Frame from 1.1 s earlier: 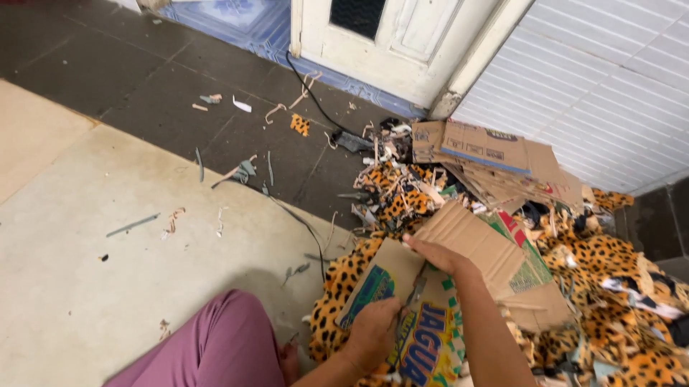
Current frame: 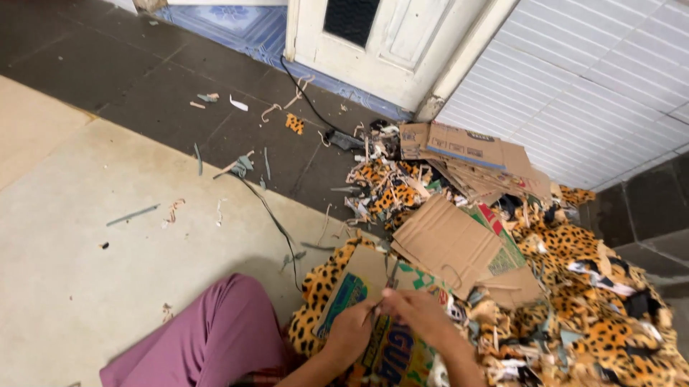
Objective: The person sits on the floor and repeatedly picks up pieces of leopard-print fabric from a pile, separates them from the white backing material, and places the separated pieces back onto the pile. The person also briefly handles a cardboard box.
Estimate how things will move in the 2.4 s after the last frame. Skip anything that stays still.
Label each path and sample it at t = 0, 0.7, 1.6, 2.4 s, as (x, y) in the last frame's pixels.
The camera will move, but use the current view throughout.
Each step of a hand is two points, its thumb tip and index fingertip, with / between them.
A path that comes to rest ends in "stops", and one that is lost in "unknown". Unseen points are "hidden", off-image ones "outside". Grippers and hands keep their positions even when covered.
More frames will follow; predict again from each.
metal scissors: (388, 284) (381, 308) stops
left hand: (378, 311)/(378, 317) (373, 328)/(379, 326) (368, 304)/(376, 286) (372, 293)/(367, 301)
right hand: (390, 294)/(389, 315) (390, 273)/(392, 288) (395, 277)/(388, 287) (394, 280)/(392, 295)

